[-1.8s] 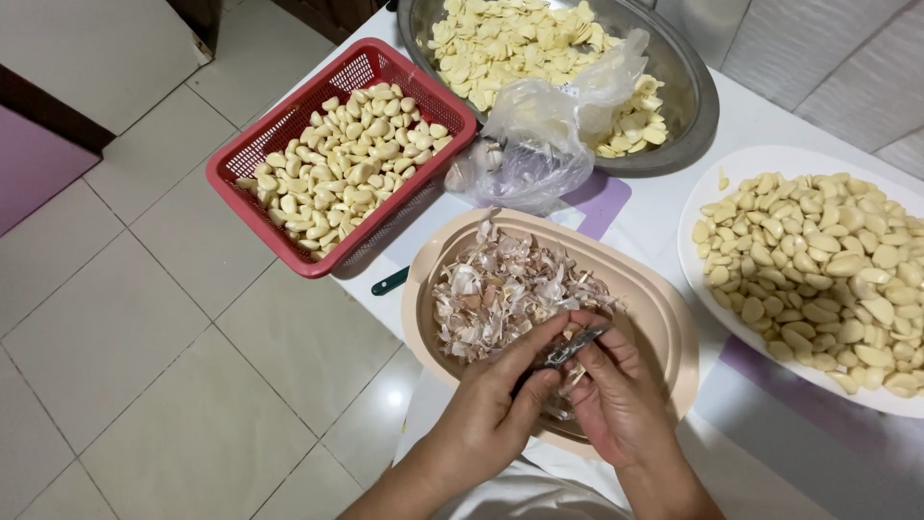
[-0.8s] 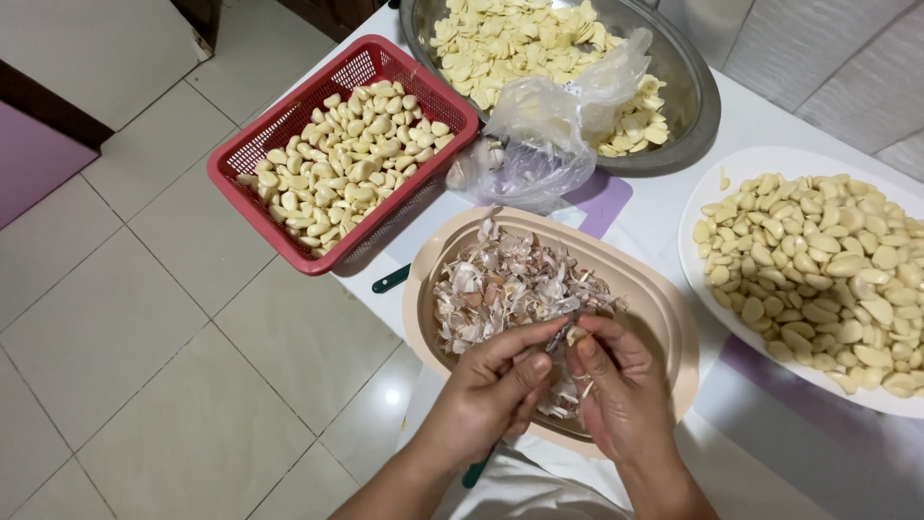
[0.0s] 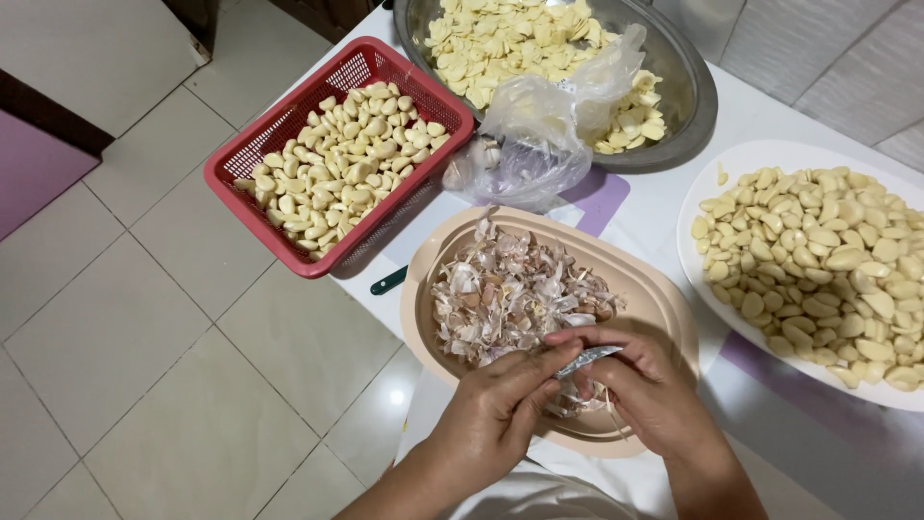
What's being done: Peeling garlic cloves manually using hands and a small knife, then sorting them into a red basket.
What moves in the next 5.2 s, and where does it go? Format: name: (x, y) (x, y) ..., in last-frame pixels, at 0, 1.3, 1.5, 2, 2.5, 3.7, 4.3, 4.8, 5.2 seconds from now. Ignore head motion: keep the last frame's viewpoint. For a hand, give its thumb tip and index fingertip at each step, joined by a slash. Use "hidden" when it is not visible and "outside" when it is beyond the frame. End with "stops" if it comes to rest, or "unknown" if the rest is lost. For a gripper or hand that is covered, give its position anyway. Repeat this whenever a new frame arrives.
small knife with green handle: (556, 373) (538, 366) (533, 363) (523, 374) (533, 367) (513, 389) (537, 361) (528, 369) (504, 335)
garlic clove: (580, 355) (570, 326) (571, 331) (568, 330) (569, 326) (570, 330) (577, 319) stops
left hand: (547, 391)/(576, 348) (550, 380)/(563, 322) (544, 376)/(565, 324) (538, 371)/(562, 323) (547, 379)/(568, 324) (530, 355)/(558, 313) (542, 377)/(565, 319) (541, 370)/(566, 327) (506, 336)/(518, 290)
right hand: (584, 368)/(559, 342) (576, 351)/(573, 314) (573, 349)/(572, 309) (575, 347)/(572, 309) (574, 346)/(572, 309) (579, 340)/(574, 309) (583, 337)/(582, 309) (586, 332)/(584, 304) (592, 331)/(585, 301)

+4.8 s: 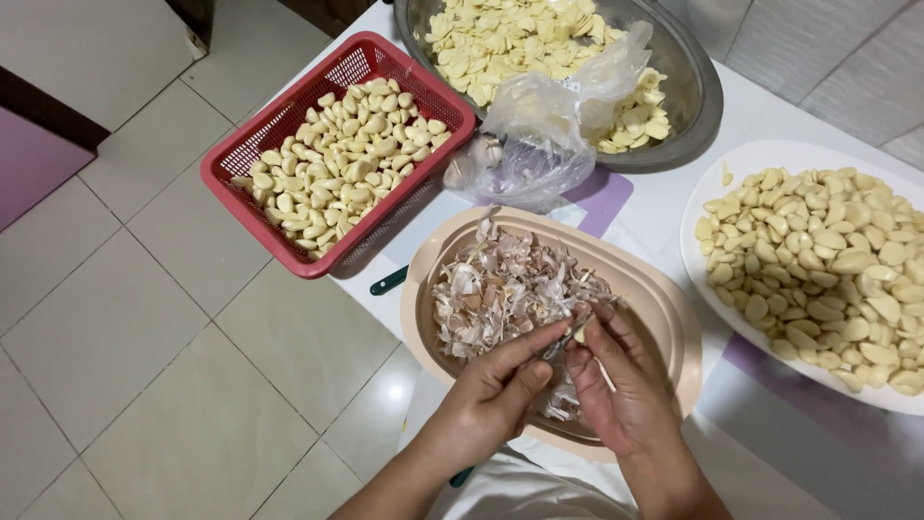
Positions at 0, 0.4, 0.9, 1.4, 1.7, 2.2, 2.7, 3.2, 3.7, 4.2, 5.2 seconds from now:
small knife with green handle: (531, 370) (507, 335) (488, 332) (488, 340) (342, 263) (521, 363) (528, 355) (529, 359) (533, 347) (533, 369) (540, 361)
garlic clove: (580, 331) (583, 325) (550, 333) (534, 338) (378, 226) hidden hidden hidden hidden hidden hidden
left hand: (544, 371)/(569, 328) (509, 336)/(521, 290) (512, 333)/(514, 343) (528, 358)/(535, 323) (389, 236)/(373, 205) (529, 364)/(542, 299) (537, 368)/(551, 326) (542, 362)/(549, 333) (545, 343)/(550, 340) (552, 355)/(562, 326) (550, 360)/(571, 334)
right hand: (590, 332)/(588, 304) (595, 331)/(588, 301) (563, 345)/(561, 319) (546, 357)/(542, 328) (583, 354)/(561, 297) (565, 349)/(565, 302) (572, 343)/(564, 311) (563, 351)/(565, 317) (553, 352)/(560, 320) (577, 341)/(584, 311) (590, 339)/(590, 315)

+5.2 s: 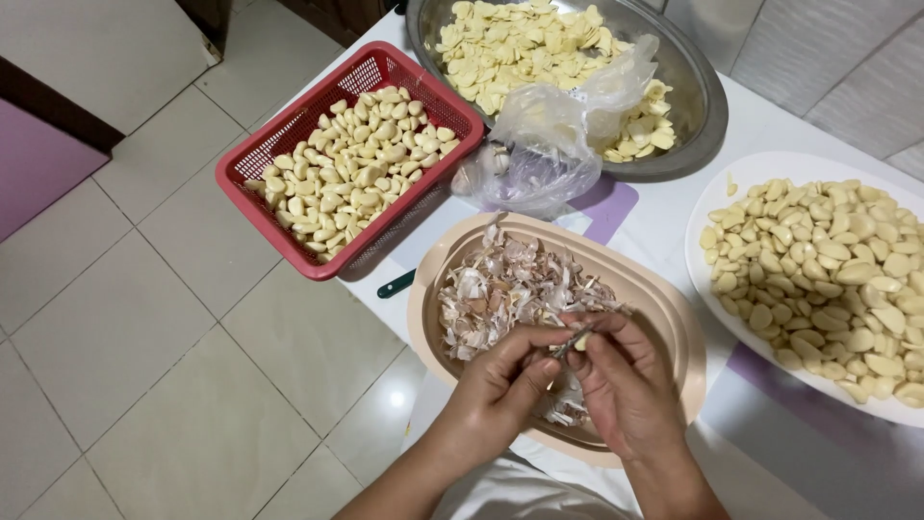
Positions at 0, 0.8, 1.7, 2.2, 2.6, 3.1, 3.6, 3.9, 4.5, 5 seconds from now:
small knife with green handle: (543, 367) (530, 366) (529, 372) (515, 392) (525, 375) (524, 378) (511, 352) (504, 348) (535, 369) (488, 326)
left hand: (553, 367)/(573, 340) (545, 375)/(554, 315) (541, 384)/(563, 329) (532, 361)/(561, 326) (537, 375)/(566, 330) (538, 371)/(562, 323) (516, 348)/(538, 304) (521, 357)/(534, 307) (532, 383)/(562, 333) (496, 330)/(516, 286)
right hand: (592, 346)/(593, 322) (576, 351)/(581, 316) (565, 359)/(572, 324) (575, 349)/(576, 318) (570, 351)/(572, 318) (573, 347)/(573, 315) (573, 358)/(576, 312) (583, 343)/(579, 312) (586, 347)/(582, 311) (577, 356)/(570, 318)

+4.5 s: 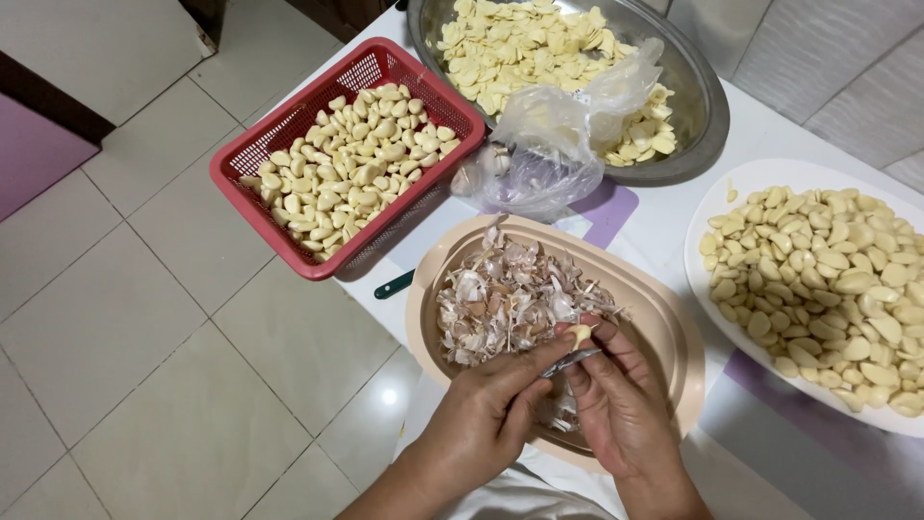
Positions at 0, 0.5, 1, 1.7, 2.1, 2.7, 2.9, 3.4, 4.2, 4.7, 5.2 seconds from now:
small knife with green handle: (540, 376) (493, 330) (530, 376) (517, 407) (548, 413) (545, 338) (458, 284) (494, 298) (566, 378) (571, 379) (570, 399)
garlic clove: (580, 335) (567, 352) (568, 348) (574, 348) (585, 342) (577, 332) hidden hidden hidden hidden hidden
unpeeled garlic clove: hidden hidden hidden hidden hidden hidden hidden (637, 316) (605, 344) (649, 349) (781, 330)
left hand: (537, 390)/(568, 340) (501, 335)/(523, 291) (540, 391)/(562, 337) (538, 374)/(562, 342) (561, 436)/(592, 392) (576, 344)/(585, 308) (480, 261)/(482, 233) (534, 293)/(527, 255) (603, 351)/(597, 349) (599, 345)/(619, 342) (613, 370)/(620, 368)
right hand: (590, 354)/(587, 317) (581, 363)/(575, 324) (568, 375)/(573, 336) (569, 371)/(575, 333) (605, 352)/(597, 326) (606, 345)/(597, 315) (631, 328)/(613, 302) (628, 334)/(629, 307) (614, 369)/(622, 353) (671, 348)/(656, 331) (789, 346)/(793, 318)

